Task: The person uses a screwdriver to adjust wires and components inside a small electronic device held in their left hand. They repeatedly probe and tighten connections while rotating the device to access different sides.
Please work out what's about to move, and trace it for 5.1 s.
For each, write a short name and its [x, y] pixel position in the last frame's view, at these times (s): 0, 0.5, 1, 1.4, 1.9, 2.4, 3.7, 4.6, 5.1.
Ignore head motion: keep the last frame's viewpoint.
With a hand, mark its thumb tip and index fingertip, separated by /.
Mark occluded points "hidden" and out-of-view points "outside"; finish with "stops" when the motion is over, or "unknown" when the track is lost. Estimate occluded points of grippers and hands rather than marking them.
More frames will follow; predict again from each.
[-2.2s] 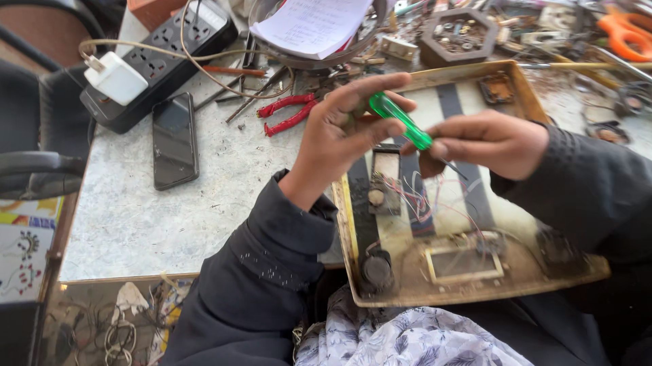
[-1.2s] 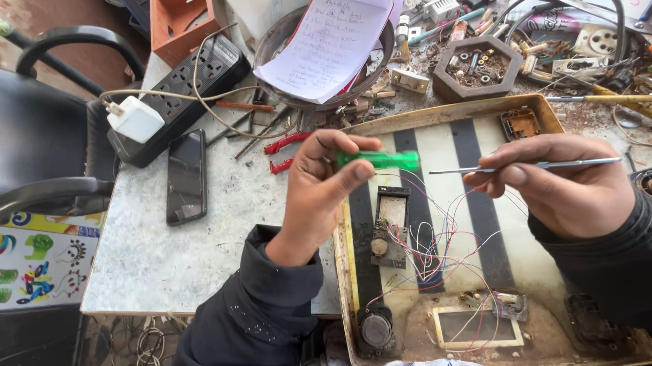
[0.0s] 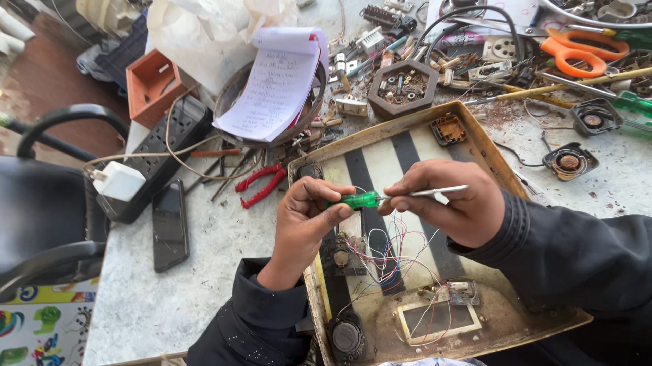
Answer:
green screwdriver handle: [361, 200] [371, 208] [375, 205] [407, 200] [411, 202] [433, 186] [453, 195] [435, 196] [396, 206]
metal screwdriver shaft: [426, 192] [421, 207] [424, 191] [458, 175] [344, 191] [360, 185] [385, 198] [372, 198] [355, 204]
small black electronic module with wires: [349, 247] [349, 247] [349, 247] [349, 247] [348, 244] [313, 199] [270, 203] [268, 200] [274, 200]
left hand: [345, 209]/[334, 199] [357, 215]/[354, 203] [361, 216]/[357, 203] [354, 225]/[347, 197] [350, 221]/[338, 200] [291, 177]/[286, 161] [265, 201]/[274, 179] [279, 210]/[296, 176] [287, 211]/[305, 175]
right hand: [404, 204]/[394, 192] [396, 221]/[402, 207] [393, 223]/[390, 195] [411, 215]/[393, 196] [408, 214]/[399, 183] [427, 191]/[424, 171] [457, 197]/[442, 184] [436, 196]/[430, 186] [413, 217]/[395, 200]

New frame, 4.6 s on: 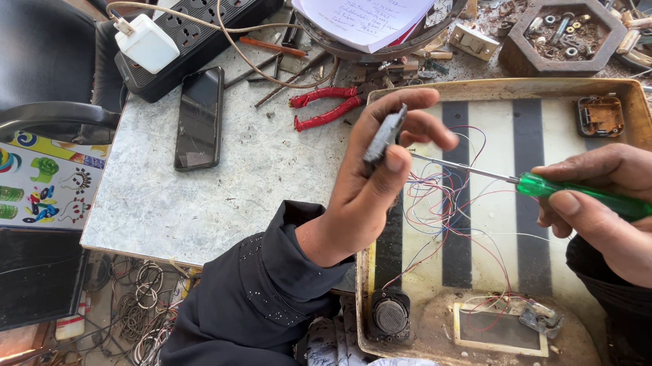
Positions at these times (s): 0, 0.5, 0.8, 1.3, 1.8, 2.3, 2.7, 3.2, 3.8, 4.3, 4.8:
green screwdriver handle: [558, 191] [518, 191] [518, 204] [510, 202] [520, 211] [531, 206] [520, 212] [515, 209] [542, 203] [530, 197] [542, 190]
metal screwdriver shaft: [464, 167] [457, 171] [448, 172] [447, 178] [453, 184] [462, 186] [460, 187] [458, 188] [473, 176] [468, 169] [477, 180]
small black electronic module with wires: [385, 137] [395, 140] [395, 145] [392, 147] [407, 167] [416, 176] [417, 169] [410, 174] [395, 155] [390, 165] [383, 179]
left hand: [396, 157]/[420, 112] [408, 161]/[436, 115] [411, 171]/[433, 115] [388, 160]/[429, 112] [421, 193]/[448, 134] [429, 201]/[455, 142] [430, 195]/[453, 137] [422, 200]/[447, 140] [401, 163]/[423, 121] [432, 171]/[441, 148] [432, 186]/[431, 174]
right hand: [563, 193]/[553, 176] [533, 212]/[525, 184] [511, 224]/[509, 191] [515, 221]/[506, 188] [516, 227]/[503, 193] [523, 220]/[516, 180] [512, 226]/[510, 186] [510, 227]/[507, 188] [527, 215]/[513, 187] [521, 209]/[499, 181] [519, 207]/[516, 179]

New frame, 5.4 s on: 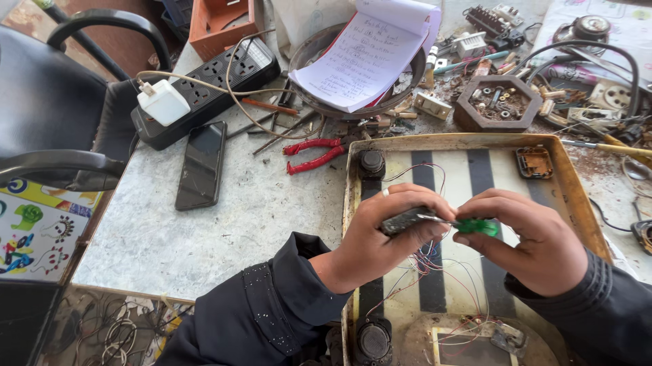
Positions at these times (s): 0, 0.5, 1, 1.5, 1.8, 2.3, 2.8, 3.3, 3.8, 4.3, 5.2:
green screwdriver handle: [476, 227] [469, 234] [494, 198] [490, 215] [485, 216] [519, 188] [488, 214] [508, 216] [480, 220] [467, 225] [494, 180]
metal screwdriver shaft: [434, 219] [418, 205] [432, 206] [448, 207] [448, 211] [414, 261] [414, 269] [422, 260] [413, 252] [408, 253] [442, 185]
small black electronic module with wires: [405, 221] [386, 209] [375, 191] [401, 216] [402, 218] [411, 226] [414, 229] [419, 223] [413, 216] [411, 215] [364, 183]
left hand: [442, 232]/[443, 218] [418, 217]/[425, 206] [402, 204]/[402, 188] [440, 236]/[436, 219] [440, 240]/[439, 222] [441, 247]/[444, 236] [441, 250]/[447, 250] [442, 247]/[448, 243] [440, 238]/[446, 236] [436, 236]/[443, 236] [402, 195]/[398, 182]
right hand: [467, 242]/[461, 215] [458, 247]/[466, 226] [484, 218]/[481, 191] [486, 224]/[469, 186] [476, 227]/[464, 183] [474, 228]/[462, 212] [476, 232]/[459, 219] [481, 228]/[461, 218] [480, 229]/[474, 207] [471, 231]/[459, 212] [492, 190]/[489, 169]

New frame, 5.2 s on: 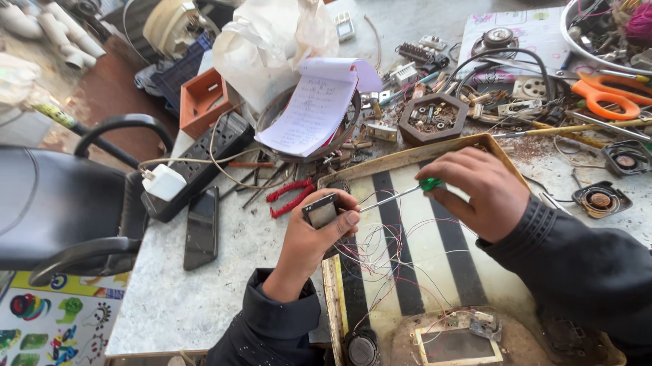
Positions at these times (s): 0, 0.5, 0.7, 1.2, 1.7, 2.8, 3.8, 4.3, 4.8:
green screwdriver handle: [431, 185] [420, 211] [409, 215] [431, 221] [432, 222] [415, 231] [425, 226] [422, 233] [423, 235]
metal screwdriver shaft: [390, 199] [379, 210] [379, 211] [373, 216] [377, 216] [379, 223] [385, 215] [382, 224] [383, 226]
small black electronic module with wires: [322, 212] [316, 206] [313, 206] [323, 217] [325, 218] [324, 221] [303, 209] [310, 213] [311, 216]
left hand: [355, 216]/[352, 205] [352, 206]/[348, 198] [349, 206]/[343, 194] [359, 217]/[358, 214] [362, 218]/[361, 212] [365, 223]/[361, 218] [276, 195]/[312, 188] [300, 216]/[331, 204] [302, 221]/[333, 206]
right hand: [433, 194]/[424, 177] [416, 217]/[404, 208] [415, 220]/[401, 212] [419, 234]/[412, 213] [421, 235]/[407, 217] [421, 233]/[399, 228] [433, 229]/[412, 216] [428, 235]/[406, 225] [431, 235]/[409, 229]

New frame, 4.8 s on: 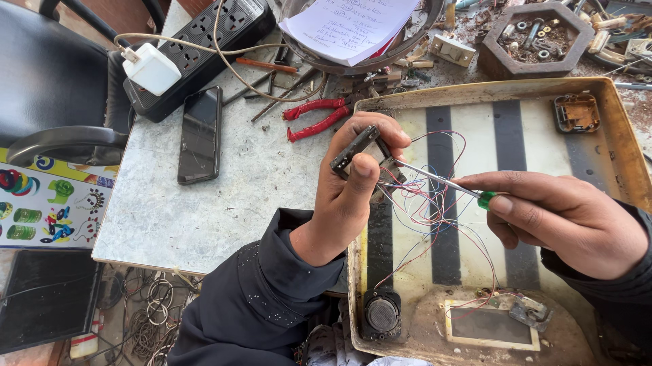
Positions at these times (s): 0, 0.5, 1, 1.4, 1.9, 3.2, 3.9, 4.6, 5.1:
green screwdriver handle: [487, 199] [505, 211] [492, 197] [490, 201] [484, 198] hidden hidden [512, 189] [491, 197]
metal screwdriver shaft: [437, 178] [433, 190] [440, 175] [436, 178] [434, 175] [433, 178] [440, 182] [440, 182] [451, 189]
small black electronic module with wires: [369, 158] [374, 160] [370, 159] [369, 159] [370, 153] [377, 160] [393, 164] [395, 162] [399, 170]
left hand: [363, 166]/[396, 147] [364, 166]/[401, 152] [349, 155]/[393, 146] [350, 158]/[395, 147] [365, 163]/[399, 147] [384, 163]/[412, 164] [405, 167]/[423, 169] [409, 164]/[422, 170] [416, 178]/[424, 174]
right hand: [501, 202]/[469, 188] [497, 223]/[475, 190] [510, 200]/[480, 184] [508, 196]/[473, 186] [501, 200]/[469, 185] [508, 207]/[468, 176] [496, 205]/[471, 178] [493, 206]/[471, 177] [494, 209]/[486, 186]

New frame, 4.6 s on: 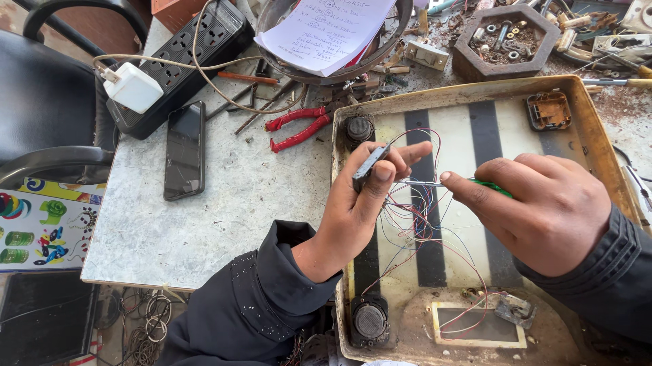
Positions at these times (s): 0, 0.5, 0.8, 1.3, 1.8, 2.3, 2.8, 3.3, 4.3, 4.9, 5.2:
green screwdriver handle: [489, 186] [470, 195] [471, 194] [471, 193] [464, 194] [479, 219] [480, 225] [471, 225] [489, 185] [489, 206] [490, 217]
metal screwdriver shaft: [420, 183] [431, 189] [425, 189] [416, 186] [421, 179] [422, 194] [419, 201] [414, 200] [424, 196] [393, 271] [414, 253]
small black electronic module with wires: [371, 166] [374, 174] [372, 171] [368, 168] [366, 161] [354, 172] [353, 173] [353, 179] [369, 190] [357, 173] [352, 172]
left hand: [383, 167]/[400, 172] [389, 181]/[401, 176] [386, 177]/[400, 171] [382, 171]/[396, 169] [365, 157]/[391, 157] [321, 150]/[371, 155] [327, 164]/[374, 165] [340, 180]/[378, 171] [356, 178]/[393, 183] [324, 152]/[376, 144] [386, 184]/[373, 150]
right hand: [473, 203]/[449, 176] [473, 207]/[465, 185] [466, 211]/[452, 183] [479, 214]/[444, 185] [468, 207]/[458, 170] [462, 231]/[453, 200] [463, 234]/[445, 202] [458, 236]/[435, 203] [490, 194]/[453, 167] [460, 266]/[410, 244] [468, 245]/[428, 225]

